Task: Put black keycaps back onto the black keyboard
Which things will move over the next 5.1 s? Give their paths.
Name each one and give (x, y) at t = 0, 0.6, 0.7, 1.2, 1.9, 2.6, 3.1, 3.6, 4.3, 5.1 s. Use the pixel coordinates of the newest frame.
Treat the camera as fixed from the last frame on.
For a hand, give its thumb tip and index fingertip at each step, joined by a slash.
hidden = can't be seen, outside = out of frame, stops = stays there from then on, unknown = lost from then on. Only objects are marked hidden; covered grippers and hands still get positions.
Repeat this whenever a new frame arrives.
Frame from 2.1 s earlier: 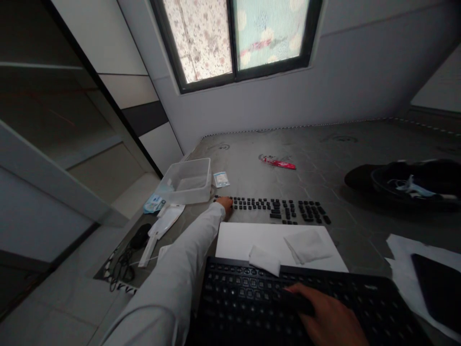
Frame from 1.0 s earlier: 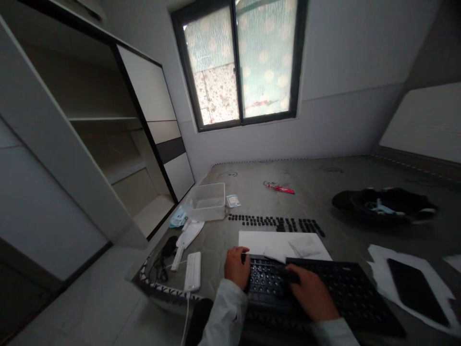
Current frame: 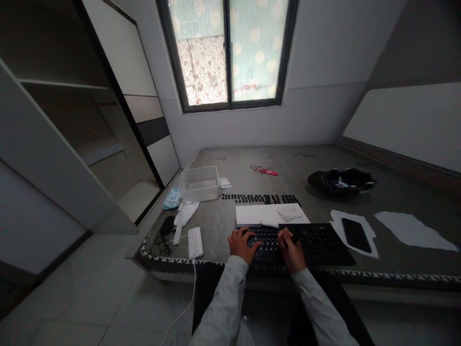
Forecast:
black-handled prying tool: (280, 231) (280, 226) (278, 225) (272, 224) (265, 220) (266, 217) (263, 217) (263, 220) (264, 231) (261, 234)
left hand: (260, 244)/(256, 236) (248, 239)/(254, 237) (248, 239)/(254, 237) (248, 239)/(255, 237) (249, 240)/(254, 236) (248, 239)/(254, 237) stops

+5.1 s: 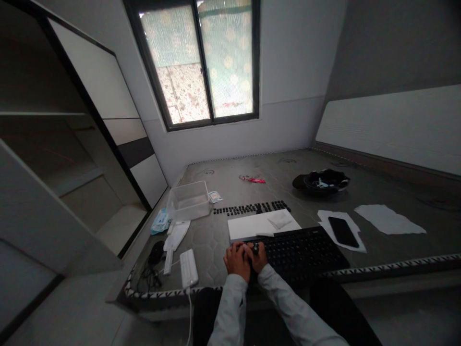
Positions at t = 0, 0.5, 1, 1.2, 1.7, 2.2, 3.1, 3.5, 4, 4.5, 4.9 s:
black keyboard: (289, 257) (289, 257) (289, 257) (289, 257) (289, 257) (289, 257) (289, 257) (289, 257) (293, 253) (288, 244) (288, 243)
black-handled prying tool: (256, 248) (254, 250) (262, 238) (265, 234) (261, 229) (260, 230) (289, 230) (291, 247) (280, 264) (285, 259) (280, 259)
left hand: (243, 251)/(247, 248) (243, 251)/(248, 249) (247, 255)/(249, 249) (251, 258)/(251, 250) (251, 255)/(250, 249) (248, 252)/(247, 246) (247, 253)/(248, 247) (245, 252)/(247, 249) (244, 250)/(247, 247) (243, 245)/(245, 243) (242, 245)/(244, 243)

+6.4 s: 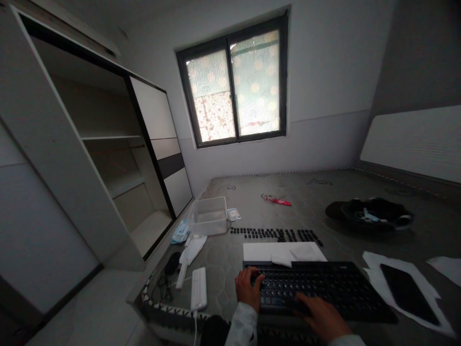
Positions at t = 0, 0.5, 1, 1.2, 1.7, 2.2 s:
right hand: (304, 313)/(293, 299) (303, 314)/(296, 306) stops

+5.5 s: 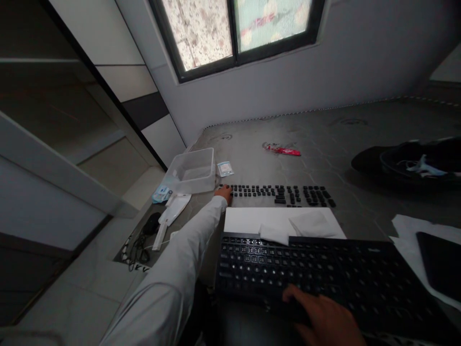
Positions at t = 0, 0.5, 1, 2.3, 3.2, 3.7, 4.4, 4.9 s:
black-handled prying tool: hidden (296, 309) (295, 307) (258, 294) (253, 250) (238, 238) (235, 255) (239, 260)
left hand: (231, 197)/(232, 191) (231, 197)/(232, 194) (228, 199)/(231, 193) (234, 263)/(236, 256) (227, 264)/(234, 258) (224, 264)/(233, 257) (228, 262)/(233, 255) (229, 262)/(235, 255)

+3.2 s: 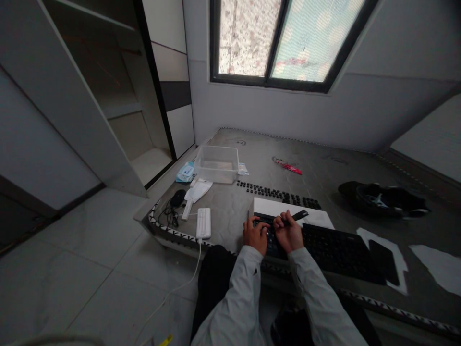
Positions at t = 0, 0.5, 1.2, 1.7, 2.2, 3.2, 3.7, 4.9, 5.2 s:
black-handled prying tool: (296, 217) (284, 210) (282, 219) (284, 223) (283, 224) (292, 234) (360, 277) (355, 276) (355, 277)
right hand: (289, 208)/(286, 220) (274, 207)/(275, 218) (271, 214)/(271, 224) (272, 218)/(270, 224) (270, 219)/(267, 225) (286, 226)/(279, 233) (351, 268)/(352, 270) (353, 271)/(351, 270) (352, 272)/(350, 270)

